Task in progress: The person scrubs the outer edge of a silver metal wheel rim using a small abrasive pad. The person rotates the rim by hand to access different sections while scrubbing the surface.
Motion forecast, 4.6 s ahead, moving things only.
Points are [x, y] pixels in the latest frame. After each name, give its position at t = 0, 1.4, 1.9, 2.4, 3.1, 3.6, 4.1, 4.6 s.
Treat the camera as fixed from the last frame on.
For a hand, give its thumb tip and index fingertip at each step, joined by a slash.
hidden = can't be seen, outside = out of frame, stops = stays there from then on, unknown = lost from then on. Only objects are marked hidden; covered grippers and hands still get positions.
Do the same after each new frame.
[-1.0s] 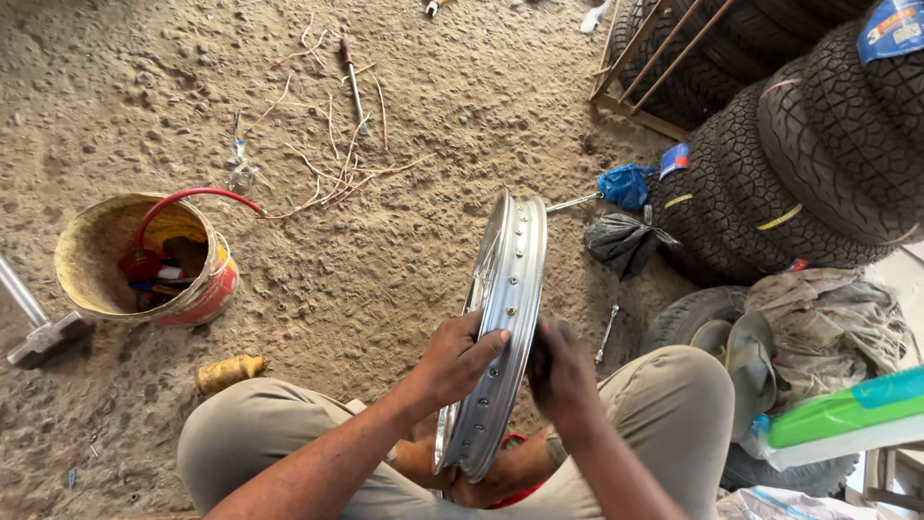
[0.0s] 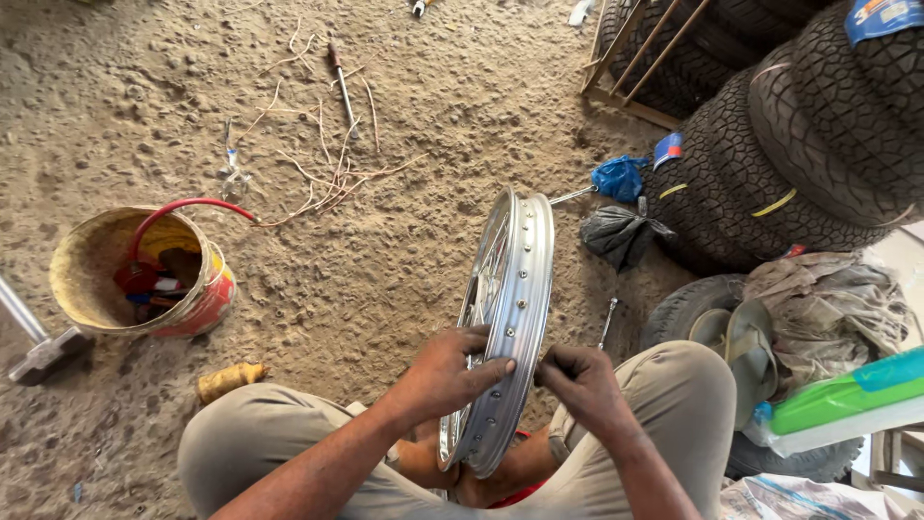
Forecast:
silver spoked wheel rim: [500, 329] [464, 309] [466, 320] [490, 314] [496, 333] stops
small dark abrasive pad: [543, 373] [485, 392] [507, 332] [529, 269] [515, 397] [562, 378] [572, 347] [578, 329]
left hand: [509, 364]/[504, 345] [464, 314]/[476, 335] [450, 325]/[459, 339] [483, 328]/[486, 346] [492, 338]/[497, 304] [530, 339]/[517, 304] [531, 344]/[516, 324] [524, 346]/[520, 339]
right hand: [539, 363]/[549, 380] [488, 403]/[495, 423] [482, 379]/[474, 384] [518, 260]/[506, 273] [488, 401]/[489, 391] [557, 368]/[545, 344] [558, 350]/[551, 334] [569, 334]/[568, 320]

